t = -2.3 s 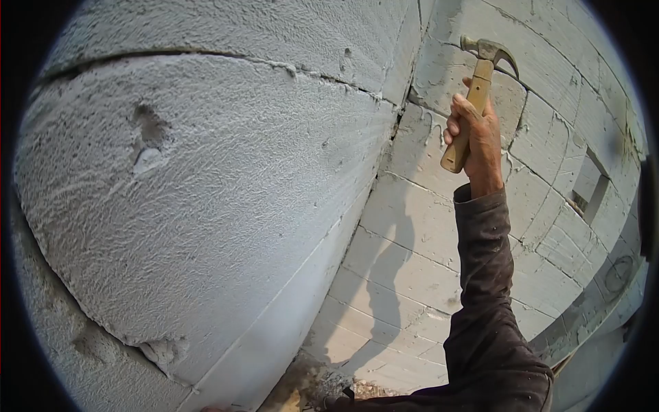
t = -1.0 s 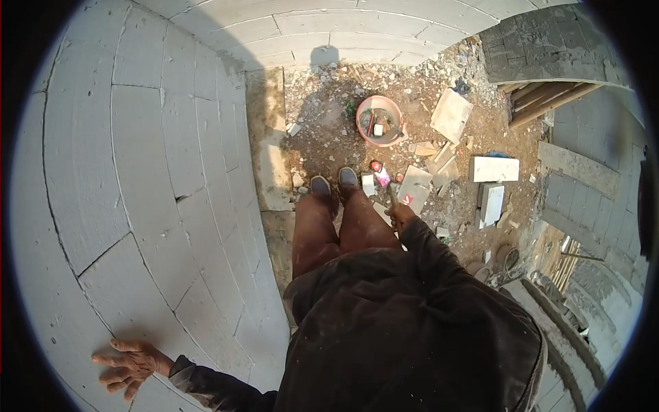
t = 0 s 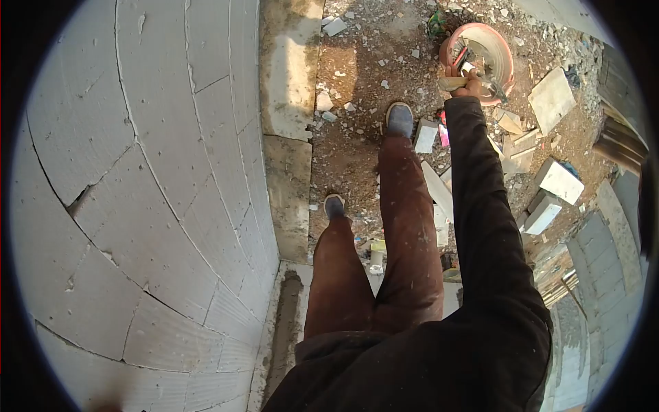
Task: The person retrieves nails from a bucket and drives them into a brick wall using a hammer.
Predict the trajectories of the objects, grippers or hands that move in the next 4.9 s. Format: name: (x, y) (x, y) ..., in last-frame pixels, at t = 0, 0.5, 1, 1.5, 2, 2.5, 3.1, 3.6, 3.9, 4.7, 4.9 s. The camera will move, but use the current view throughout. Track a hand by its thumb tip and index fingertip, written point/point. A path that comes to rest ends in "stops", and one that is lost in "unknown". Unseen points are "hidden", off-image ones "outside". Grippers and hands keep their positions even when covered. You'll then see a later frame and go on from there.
claw hammer with wooden handle: hidden hidden (469, 139) (406, 224) (397, 178) (405, 189) (424, 200) (407, 218) stops
orange plastic bucket: (477, 62) (467, 76) (454, 94) (380, 190) (367, 156) (381, 180) (380, 185) stops

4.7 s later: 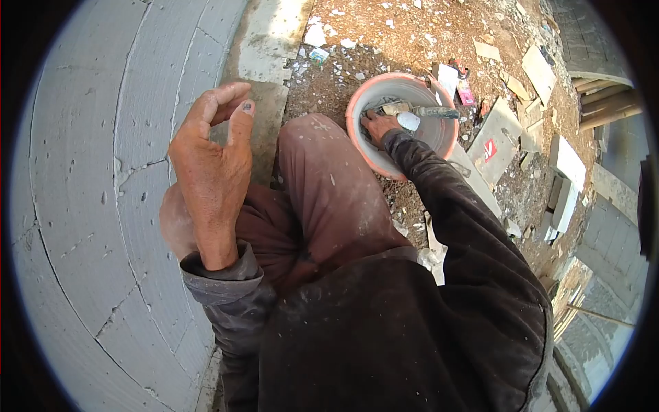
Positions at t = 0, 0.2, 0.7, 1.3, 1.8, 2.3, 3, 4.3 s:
right hand: (373, 130)/(366, 124) (379, 127)/(376, 121) (399, 125)/(398, 123) (392, 140)/(396, 138) (386, 137)/(392, 134) (379, 139)/(388, 138) (374, 139)/(378, 139) (417, 136)/(414, 135)

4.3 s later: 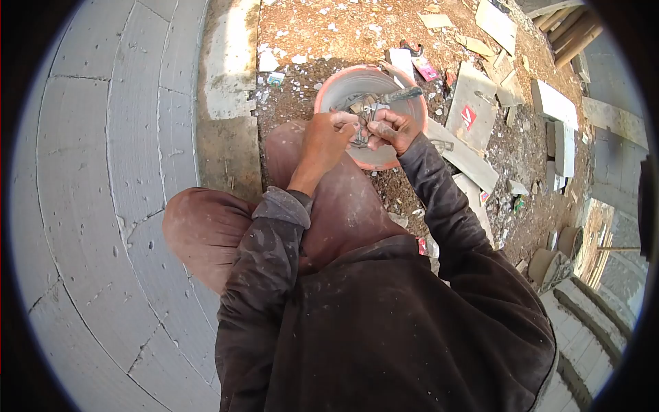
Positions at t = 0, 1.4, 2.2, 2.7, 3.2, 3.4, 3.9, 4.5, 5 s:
metal nail: (364, 129) (351, 108) (312, 113) (308, 121) (309, 122) (309, 122) (306, 123) (310, 123) (312, 101)
left hand: (352, 126)/(353, 118) (354, 112)/(345, 102) (300, 100)/(301, 97) (297, 101)/(303, 99) (299, 102)/(306, 100) (299, 102)/(306, 101) (299, 102)/(305, 101) (303, 102)/(309, 100) (315, 102)/(318, 99)
right hand: (372, 125)/(370, 126) (380, 100)/(380, 92) (363, 140)/(365, 136) (368, 137)/(362, 134) (373, 138)/(369, 136) (368, 139)/(366, 138) (364, 132)/(363, 132) (375, 108)/(373, 108) (375, 130)/(376, 128)

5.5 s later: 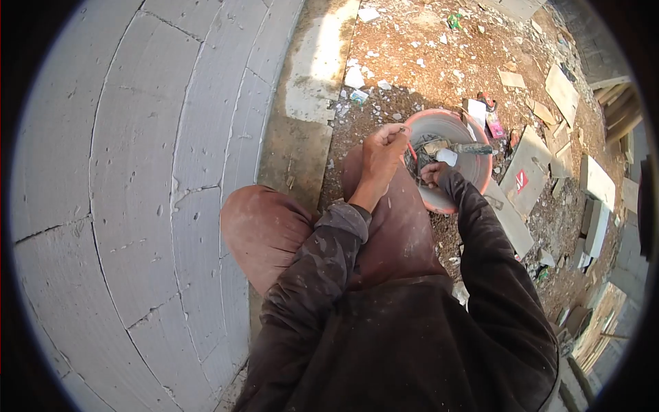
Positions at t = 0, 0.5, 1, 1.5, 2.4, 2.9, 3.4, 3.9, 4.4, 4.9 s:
claw hammer with wooden handle: (494, 203) (494, 203) (494, 203) (494, 203) (494, 203) (499, 218) (457, 149) (299, 122) (285, 127) (278, 128)
metal nail: (402, 130) (402, 122) (400, 120) (403, 136) (382, 130) (312, 84) (257, 81) (262, 110) (254, 108) (252, 107)
left hand: (408, 132)/(409, 132) (400, 132)/(403, 130) (402, 134)/(407, 129) (403, 131)/(406, 134) (381, 125)/(388, 122) (308, 91)/(320, 86) (247, 78)/(253, 78) (258, 108)/(261, 109) (254, 106)/(256, 107) (252, 105)/(254, 105)
right hand: (428, 177)/(427, 174) (440, 164)/(438, 168) (435, 174)/(437, 171) (440, 183)/(438, 183) (502, 196)/(510, 194) (491, 220)/(497, 223) (463, 129)/(461, 125) (303, 120)/(308, 119) (287, 122)/(293, 119) (278, 112)/(277, 116)

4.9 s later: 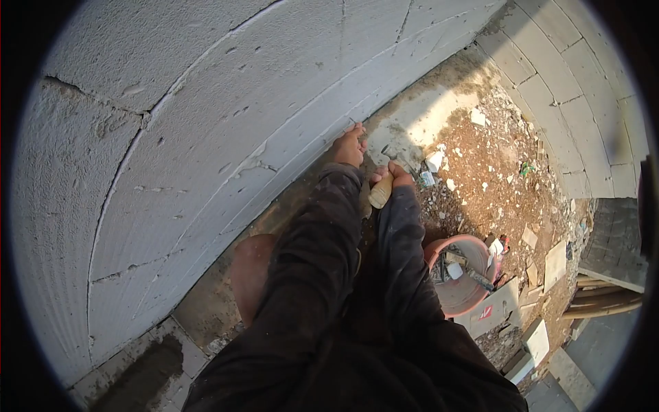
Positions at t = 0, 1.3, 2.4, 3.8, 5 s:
claw hammer with wooden handle: (387, 179) (384, 191) (340, 173) (340, 173) (335, 172)
left hand: (359, 123)/(359, 123) (194, 192)/(202, 127) unknown
right hand: (388, 159)/(386, 162) (378, 172)/(371, 175) (363, 157)/(358, 160) (356, 156)/(353, 159) (354, 155)/(350, 158)

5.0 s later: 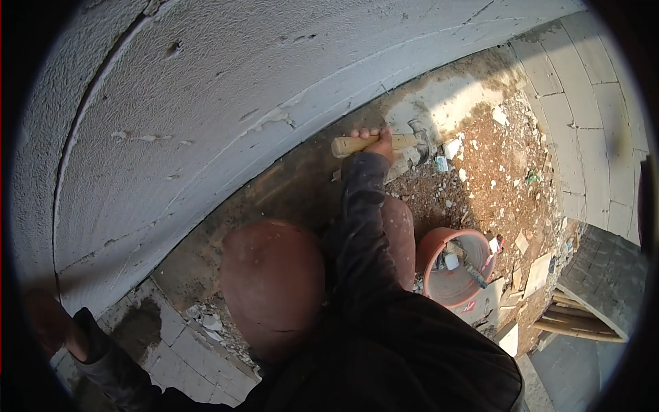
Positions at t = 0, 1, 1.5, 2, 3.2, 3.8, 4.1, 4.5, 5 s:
claw hammer with wooden handle: (379, 143) (370, 126) (373, 128) (366, 123) (370, 132) (428, 171) (435, 176) (419, 171) (406, 170)
metal nail: hidden hidden hidden hidden hidden (379, 122) (380, 111) (384, 102) (386, 99)
right hand: (385, 126)/(381, 129) (372, 111)/(367, 115) (378, 114)/(372, 114) (367, 107)/(363, 112) (373, 116)/(369, 120) (424, 160)/(424, 160) (429, 164)/(432, 163) (413, 159)/(415, 160) (402, 155)/(402, 158)

